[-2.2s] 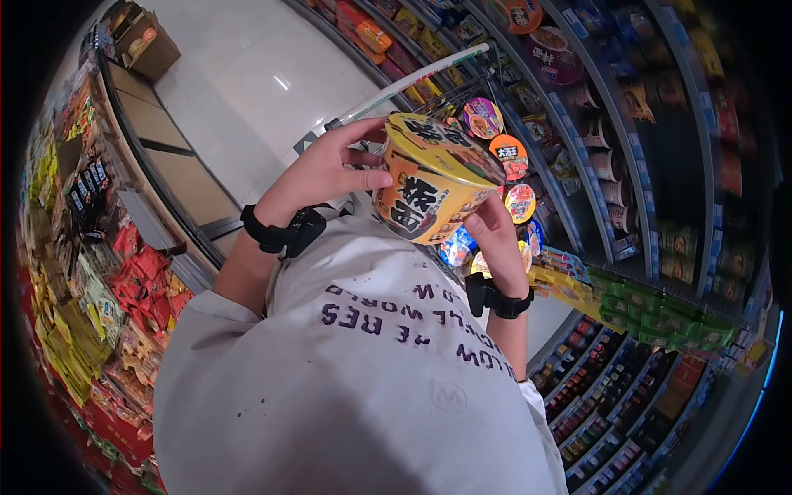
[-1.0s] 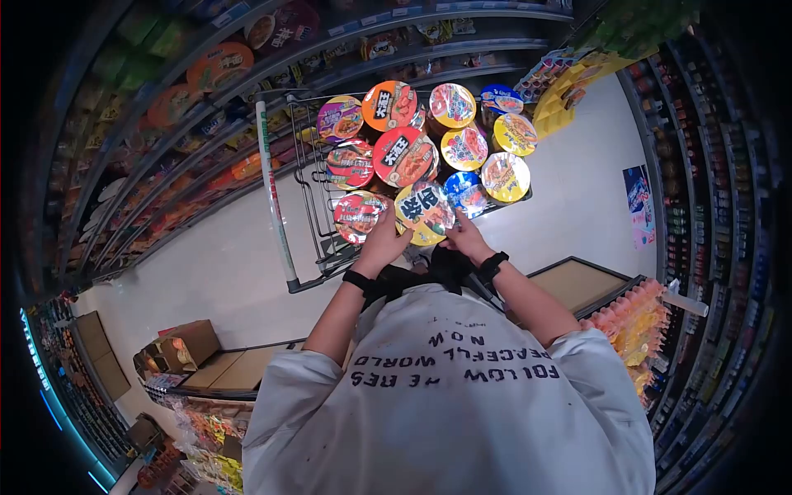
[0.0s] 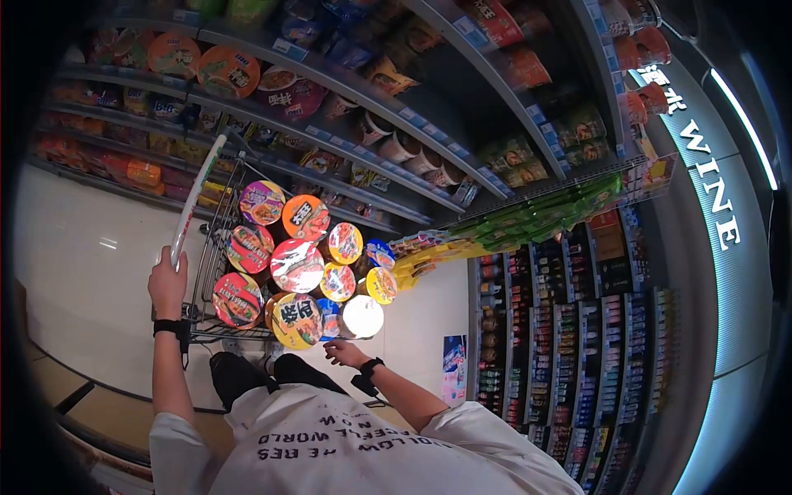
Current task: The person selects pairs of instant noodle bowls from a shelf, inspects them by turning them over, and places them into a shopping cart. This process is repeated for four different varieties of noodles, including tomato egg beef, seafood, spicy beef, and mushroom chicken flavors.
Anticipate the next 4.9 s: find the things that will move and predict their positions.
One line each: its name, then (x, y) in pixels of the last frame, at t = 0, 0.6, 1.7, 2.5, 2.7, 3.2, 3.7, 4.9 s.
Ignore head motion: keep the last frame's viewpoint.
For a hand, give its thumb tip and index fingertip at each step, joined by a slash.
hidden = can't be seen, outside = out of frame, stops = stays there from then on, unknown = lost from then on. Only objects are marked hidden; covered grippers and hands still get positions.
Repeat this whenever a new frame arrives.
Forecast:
wire shopping cart: (282, 260) (298, 261) (329, 281) (338, 263) (345, 266) (334, 275) stops
left hand: (181, 253)/(172, 254) (197, 265)/(188, 261) (278, 299)/(252, 269) (289, 294)/(259, 268) (289, 293)/(276, 268) (593, 435)/(602, 417) (597, 409)/(594, 394) (598, 376)/(593, 367)
right hand: (328, 350)/(325, 348) (332, 340)/(329, 340) (417, 321)/(413, 311) (462, 335)/(456, 332) (510, 305)/(505, 300) (621, 363)/(624, 351) (614, 346)/(616, 331) (599, 311)/(599, 294)

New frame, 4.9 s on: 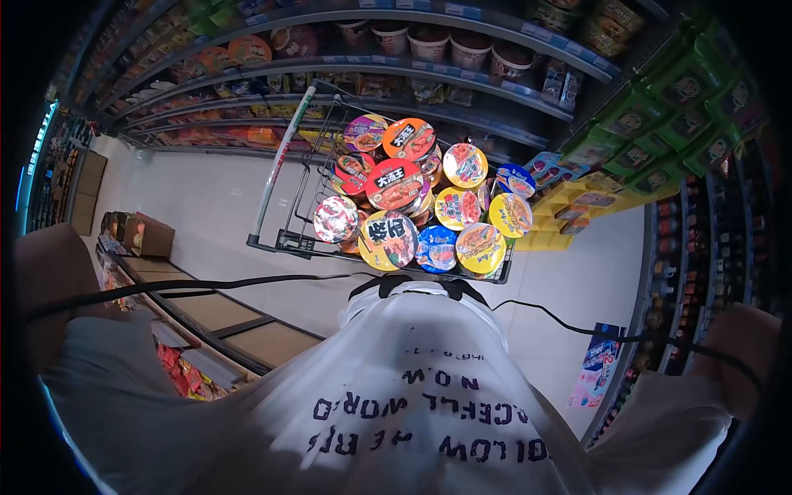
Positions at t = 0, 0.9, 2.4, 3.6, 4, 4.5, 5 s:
dark green mushroom chicken noodle bowl: outside outside outside (346, 162) (295, 215) (315, 242) (411, 249)
light green pickled pepper beef noodle bowl: (618, 17) (618, 17) (618, 14) (482, 150) (448, 179) (396, 246) (533, 248)

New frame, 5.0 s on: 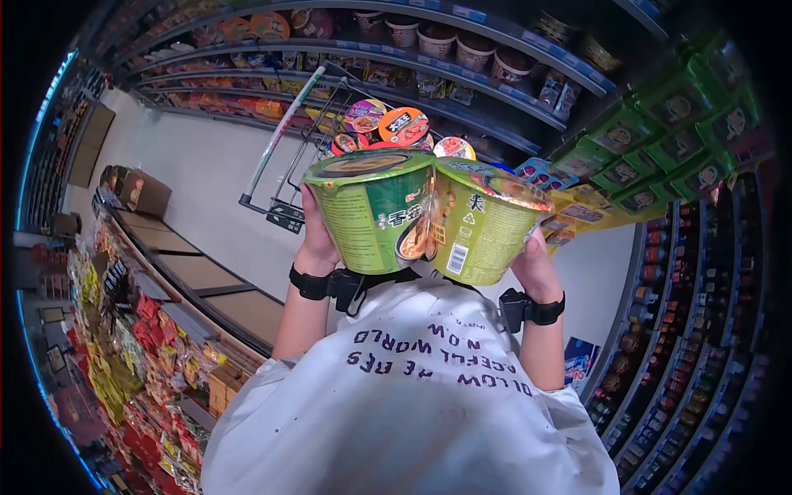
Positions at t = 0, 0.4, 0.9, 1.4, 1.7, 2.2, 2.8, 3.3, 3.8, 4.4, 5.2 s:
dark green mushroom chicken noodle bowl: (371, 210) (462, 197) (444, 216) (377, 217) (389, 210) (421, 192) (428, 191) (393, 202) (343, 200) (313, 180) (274, 188)
light green pickled pepper beef noodle bowl: (483, 223) (552, 219) (540, 220) (512, 213) (511, 209) (541, 214) (536, 213) (490, 207) (445, 195) (398, 193) (368, 189)
left hand: (301, 183)/(358, 164) (412, 170)/(444, 158) (390, 215)/(417, 170) (317, 229)/(370, 186) (345, 216)/(392, 185) (382, 192)/(420, 170) (403, 195)/(436, 179) (365, 217)/(401, 196) (311, 200)/(336, 189) (268, 181)/(304, 159) (229, 186)/(273, 173)
right hand: (535, 240)/(504, 199) (601, 231)/(573, 199) (567, 230)/(555, 185) (567, 228)/(527, 179) (566, 211)/(532, 177) (582, 224)/(554, 186) (587, 218)/(547, 184) (541, 203)/(508, 183) (488, 193)/(459, 178) (409, 197)/(431, 171) (398, 197)/(393, 175)

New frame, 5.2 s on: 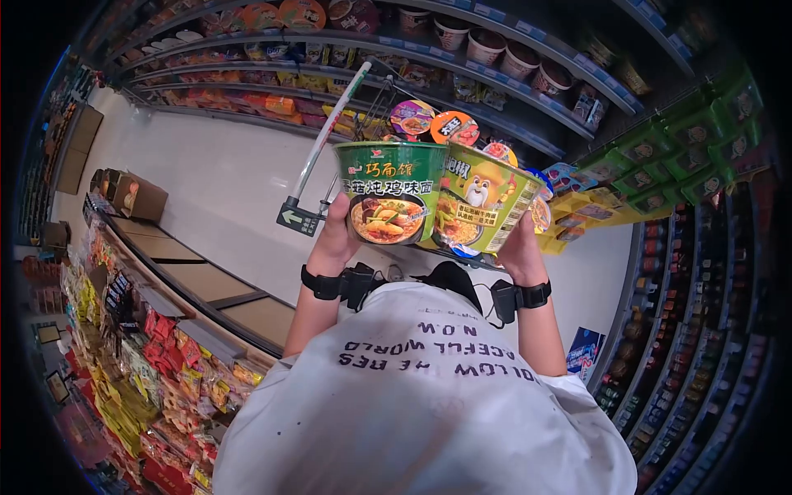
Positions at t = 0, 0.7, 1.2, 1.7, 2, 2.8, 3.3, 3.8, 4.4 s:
dark green mushroom chicken noodle bowl: (389, 194) (361, 201) (364, 187) (363, 195) (361, 196) (368, 179) (362, 187) (360, 186) (353, 199)
light green pickled pepper beef noodle bowl: (483, 200) (448, 193) (450, 186) (451, 187) (448, 188) (451, 179) (447, 184) stops
left hand: (335, 190)/(377, 177) (309, 206)/(353, 187) (314, 184)/(344, 169) (314, 197)/(354, 180) (315, 200)/(348, 180) (319, 180)/(343, 165) (313, 177)/(348, 167) (307, 177)/(351, 168) (296, 188)/(342, 176)
right hand: (525, 211)/(500, 187) (480, 191)/(467, 172) (496, 186)/(469, 171) (492, 188)/(466, 171) (486, 187)/(461, 174) (489, 180)/(465, 171) (486, 183)/(470, 165) (487, 191)/(482, 164) (480, 196)/(468, 168)

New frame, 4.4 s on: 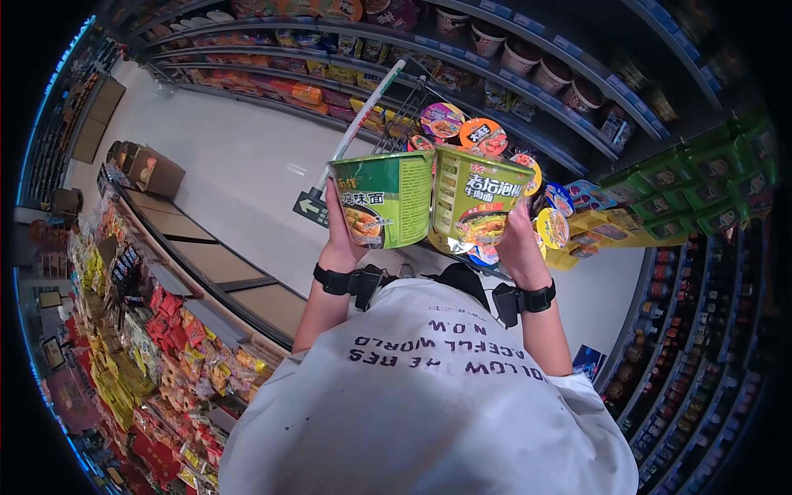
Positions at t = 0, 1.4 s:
dark green mushroom chicken noodle bowl: (384, 198) (498, 266)
light green pickled pepper beef noodle bowl: (478, 198) (553, 292)
left hand: (326, 181)/(374, 174) (467, 290)/(491, 220)
right hand: (513, 210)/(500, 179) (589, 285)/(562, 267)

